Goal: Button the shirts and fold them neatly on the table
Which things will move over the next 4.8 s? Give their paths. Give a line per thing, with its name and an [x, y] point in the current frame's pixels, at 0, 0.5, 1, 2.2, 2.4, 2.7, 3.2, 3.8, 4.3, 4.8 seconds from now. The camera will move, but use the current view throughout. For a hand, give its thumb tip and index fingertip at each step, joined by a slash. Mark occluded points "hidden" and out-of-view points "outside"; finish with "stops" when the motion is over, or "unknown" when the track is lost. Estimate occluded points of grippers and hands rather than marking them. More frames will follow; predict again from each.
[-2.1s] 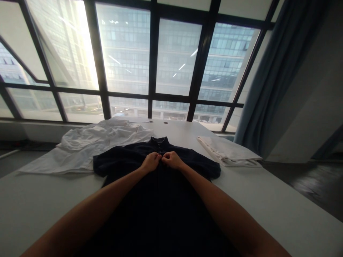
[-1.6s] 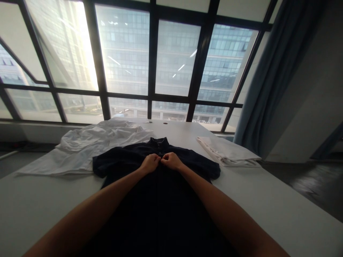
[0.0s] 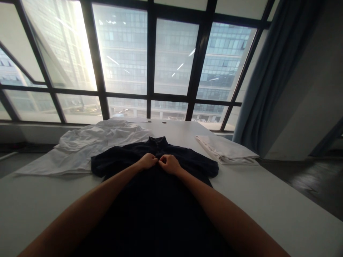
left hand: [157, 161]/[154, 164] [160, 157]/[156, 161] [162, 157]/[157, 162] [159, 161]/[156, 165] [159, 160]/[157, 161] [159, 160]/[157, 161] [139, 159]/[136, 152] [153, 137]/[149, 142] [148, 138]/[147, 137] [149, 136]/[149, 136]
right hand: [159, 162]/[159, 163] [160, 159]/[161, 160] [161, 160]/[161, 161] [161, 161]/[162, 162] [161, 160]/[162, 162] [162, 161]/[162, 164] [179, 157]/[182, 152] [163, 135]/[167, 138] [169, 139]/[169, 137] unknown

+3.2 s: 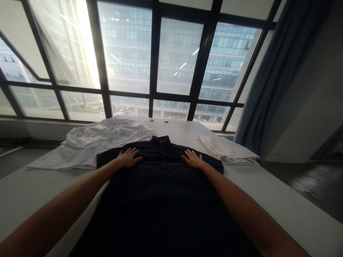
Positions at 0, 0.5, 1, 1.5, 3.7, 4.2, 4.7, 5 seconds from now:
left hand: [143, 157]/[139, 150] [157, 136]/[153, 141] [152, 136]/[150, 136] [153, 135]/[153, 135] [152, 134]/[151, 134] [154, 138]/[153, 137] [152, 136]/[151, 139] [149, 134]/[149, 137]
right hand: [182, 156]/[185, 151] [166, 134]/[170, 137] [172, 138]/[172, 136] unknown

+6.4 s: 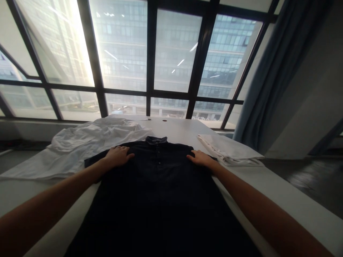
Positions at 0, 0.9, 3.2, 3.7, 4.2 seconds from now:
left hand: [134, 154]/[131, 149] [136, 160]/[136, 157] [149, 150]/[148, 150] stops

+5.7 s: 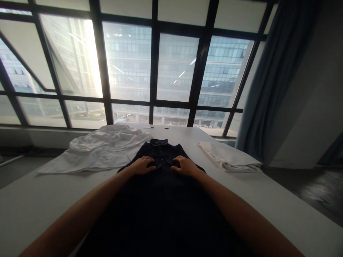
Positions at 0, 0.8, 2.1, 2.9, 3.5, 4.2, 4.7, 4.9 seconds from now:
dark navy short-sleeved shirt: [160, 193] [161, 192] [162, 187] [161, 190] [160, 193] [161, 185] stops
left hand: [156, 165]/[156, 161] [149, 158]/[148, 154] [159, 167]/[156, 164] [155, 165]/[154, 157] [154, 161]/[153, 156] [147, 145]/[145, 146] [154, 150]/[150, 144] [152, 155]/[149, 149]
right hand: [172, 168]/[173, 163] [177, 158]/[180, 153] [169, 157]/[172, 157] [166, 167]/[169, 159] [163, 164]/[164, 158] [174, 147]/[175, 146] [174, 151]/[177, 146] [175, 155]/[178, 151]

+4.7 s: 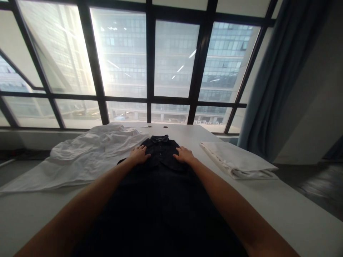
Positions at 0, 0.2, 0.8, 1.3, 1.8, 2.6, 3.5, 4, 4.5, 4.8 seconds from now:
dark navy short-sleeved shirt: [160, 191] [160, 195] [162, 205] [169, 208] [175, 208] [176, 215] [178, 218] [178, 237] [164, 211] [163, 213]
left hand: [150, 154]/[146, 147] [148, 161]/[144, 153] [113, 201]/[96, 208] [122, 219]/[128, 208] [165, 243]/[160, 235] outside outside outside [154, 235]/[158, 203] [155, 238]/[158, 204]
right hand: [173, 155]/[176, 149] [175, 160]/[178, 154] [208, 191]/[219, 199] [205, 195]/[214, 198] [206, 199]/[216, 199] [207, 216]/[217, 207] [211, 202]/[216, 204] unknown

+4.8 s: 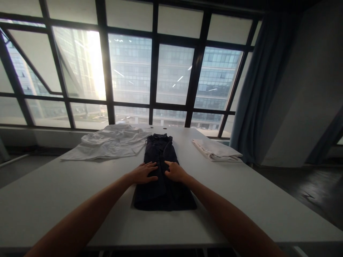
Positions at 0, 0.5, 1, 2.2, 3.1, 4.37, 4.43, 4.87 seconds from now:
dark navy short-sleeved shirt: [162, 171] [162, 171] [163, 173] [168, 190] [166, 179] [163, 165] [163, 168] [165, 173]
left hand: [158, 179]/[159, 168] [158, 191]/[164, 172] [159, 191]/[164, 174] [164, 179]/[168, 174] [158, 154]/[155, 151] [152, 129]/[149, 128] [153, 133]/[150, 132] [151, 162]/[155, 162]
right hand: [166, 172]/[164, 161] [163, 173]/[162, 163] [168, 189]/[164, 165] [178, 164]/[176, 163] [166, 149]/[171, 146] unknown

